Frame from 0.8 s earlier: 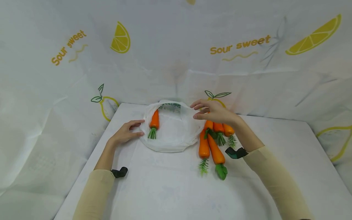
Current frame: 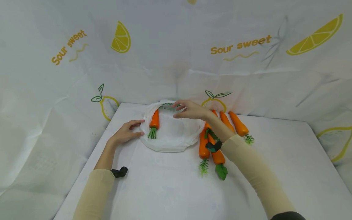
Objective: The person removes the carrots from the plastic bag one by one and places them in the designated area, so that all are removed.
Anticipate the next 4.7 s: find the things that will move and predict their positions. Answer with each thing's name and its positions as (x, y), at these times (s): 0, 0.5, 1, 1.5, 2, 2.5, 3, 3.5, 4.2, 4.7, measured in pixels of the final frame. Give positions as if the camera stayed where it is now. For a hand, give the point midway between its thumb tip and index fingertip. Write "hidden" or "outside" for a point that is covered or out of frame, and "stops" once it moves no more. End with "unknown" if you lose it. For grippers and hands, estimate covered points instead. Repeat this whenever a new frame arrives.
right hand: (177, 112) (168, 116) (161, 117) (157, 121) (155, 124) (156, 125) (158, 122) (157, 121) (159, 124) (163, 127)

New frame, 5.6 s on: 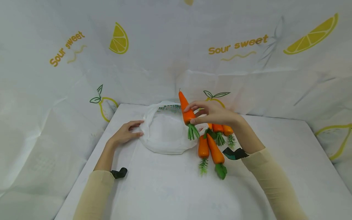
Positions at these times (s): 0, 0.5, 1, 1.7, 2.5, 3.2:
orange carrot with green stalks: (188, 112) (212, 114) (228, 125) (233, 146) (230, 153) (228, 153)
right hand: (192, 119) (218, 120) (234, 132) (237, 151) (234, 159) (234, 158)

